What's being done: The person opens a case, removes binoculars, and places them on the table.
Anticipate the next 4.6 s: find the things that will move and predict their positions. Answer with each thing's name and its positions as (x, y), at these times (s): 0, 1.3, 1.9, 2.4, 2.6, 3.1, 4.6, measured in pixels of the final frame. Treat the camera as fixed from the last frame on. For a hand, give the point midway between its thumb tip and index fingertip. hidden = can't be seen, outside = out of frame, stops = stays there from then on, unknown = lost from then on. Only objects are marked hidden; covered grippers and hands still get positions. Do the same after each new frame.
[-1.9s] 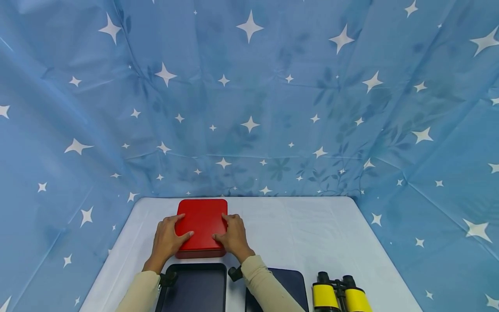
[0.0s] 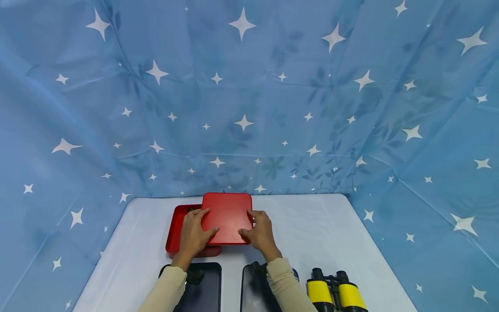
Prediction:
red square case lid: (227, 218) (247, 221) (254, 224) (258, 227) (260, 228) (260, 232) (260, 237)
left hand: (216, 219) (238, 221) (245, 225) (249, 228) (250, 229) (251, 233) (252, 236)
right hand: (247, 219) (267, 223) (274, 226) (278, 230) (279, 231) (279, 235) (279, 238)

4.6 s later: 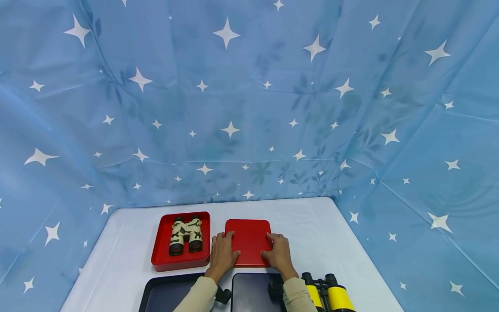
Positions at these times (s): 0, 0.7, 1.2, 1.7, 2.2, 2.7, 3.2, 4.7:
left hand: (241, 243) (238, 234) (231, 229) (220, 227) (207, 226) (196, 225) (185, 228) (188, 234)
right hand: (268, 243) (259, 233) (248, 228) (240, 225) (231, 223) (222, 222) (214, 225) (206, 228)

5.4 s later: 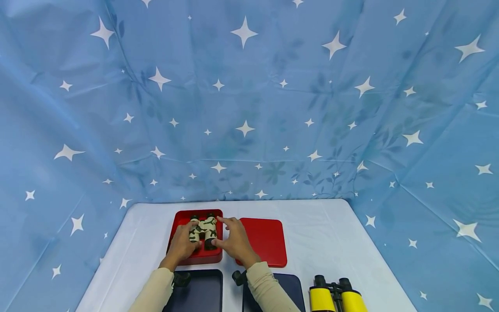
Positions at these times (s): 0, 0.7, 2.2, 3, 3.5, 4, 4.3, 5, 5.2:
camouflage binoculars: (203, 231) (203, 233) (217, 223) (234, 224) (243, 225) (255, 227) (260, 228) (273, 230) (277, 231)
left hand: (203, 233) (202, 232) (216, 225) (232, 222) (243, 222) (254, 223) (260, 224) (272, 227) (276, 228)
right hand: (218, 230) (214, 232) (224, 220) (241, 221) (252, 223) (263, 224) (269, 225) (282, 229) (286, 230)

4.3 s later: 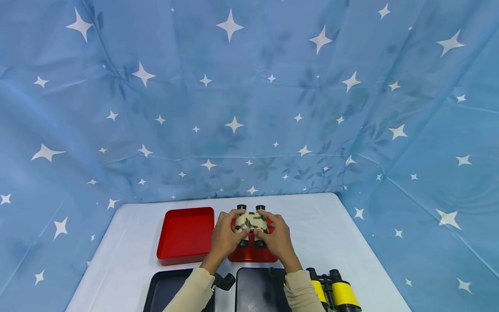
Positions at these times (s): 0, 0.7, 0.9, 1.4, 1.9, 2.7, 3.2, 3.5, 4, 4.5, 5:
camouflage binoculars: (251, 224) (264, 226) (268, 226) (273, 228) (281, 230) (291, 232) (296, 233) (299, 233) stops
left hand: (251, 221) (263, 223) (267, 224) (272, 225) (279, 227) (288, 228) (293, 229) (295, 231) (297, 233) stops
right hand: (260, 221) (273, 225) (277, 226) (283, 227) (290, 229) (300, 230) (306, 231) (308, 232) stops

